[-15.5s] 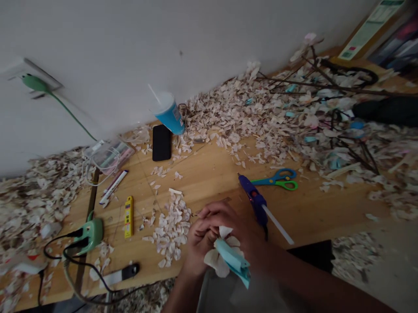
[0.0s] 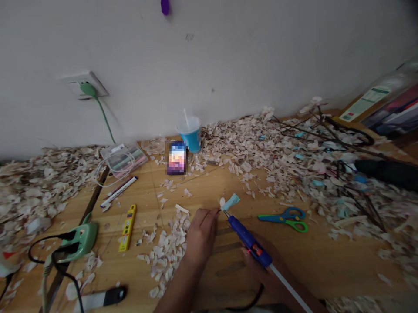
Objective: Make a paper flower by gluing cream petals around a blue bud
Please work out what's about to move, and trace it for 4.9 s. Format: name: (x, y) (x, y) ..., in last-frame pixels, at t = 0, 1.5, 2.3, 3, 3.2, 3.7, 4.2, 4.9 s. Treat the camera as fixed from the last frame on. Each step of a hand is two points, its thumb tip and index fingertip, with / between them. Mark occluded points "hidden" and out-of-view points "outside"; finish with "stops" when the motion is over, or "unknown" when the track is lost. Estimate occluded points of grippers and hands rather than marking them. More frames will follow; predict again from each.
paper flower with blue bud and cream petals: (229, 204) (205, 197) (127, 220) (141, 237) (137, 230) (154, 199) (172, 177) (184, 179)
blue hot glue gun: (249, 241) hidden (249, 229) stops
left hand: (215, 218)/(221, 209) (197, 214)/(200, 207) (131, 238)/(134, 234) (143, 251)/(148, 247) (142, 243)/(148, 240) (152, 215)/(157, 212) (172, 189)/(175, 188) (181, 191)/(183, 192)

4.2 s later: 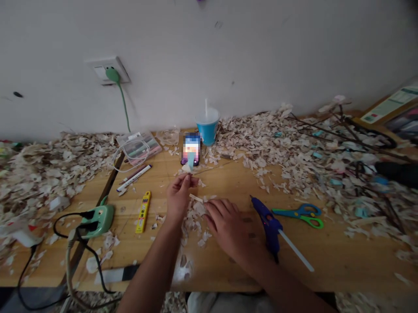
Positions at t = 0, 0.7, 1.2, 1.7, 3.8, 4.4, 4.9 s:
paper flower with blue bud and cream petals: (190, 164) (201, 168) (204, 172) (211, 159) (289, 149) (301, 144) (304, 145)
cream paper petal: hidden (213, 197) (216, 196) (372, 186) hidden (340, 142) (342, 142)
left hand: (190, 176)/(192, 175) (199, 178)/(199, 180) (205, 183)/(202, 185) (218, 173)/(213, 175) (302, 158)/(286, 163) (289, 161)/(274, 169) (288, 160)/(275, 166)
right hand: (206, 214)/(203, 208) (219, 200)/(219, 187) (221, 199)/(219, 198) (366, 203)/(390, 197) unknown

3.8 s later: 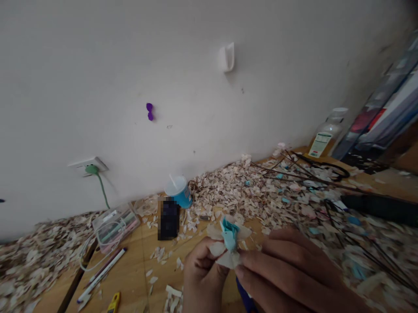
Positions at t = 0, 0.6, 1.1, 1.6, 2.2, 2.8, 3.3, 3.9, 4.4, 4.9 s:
paper flower with blue bud and cream petals: (229, 241) (229, 243) (232, 244) (228, 273) (247, 281) (251, 285) (262, 297) (188, 299) (191, 297) outside
left hand: (237, 255)/(232, 257) (233, 255)/(227, 261) (233, 253)/(228, 257) (218, 250)/(223, 245) (229, 256)/(235, 255) (234, 263)/(239, 257) (233, 263)/(243, 264) outside/(179, 312) outside outside

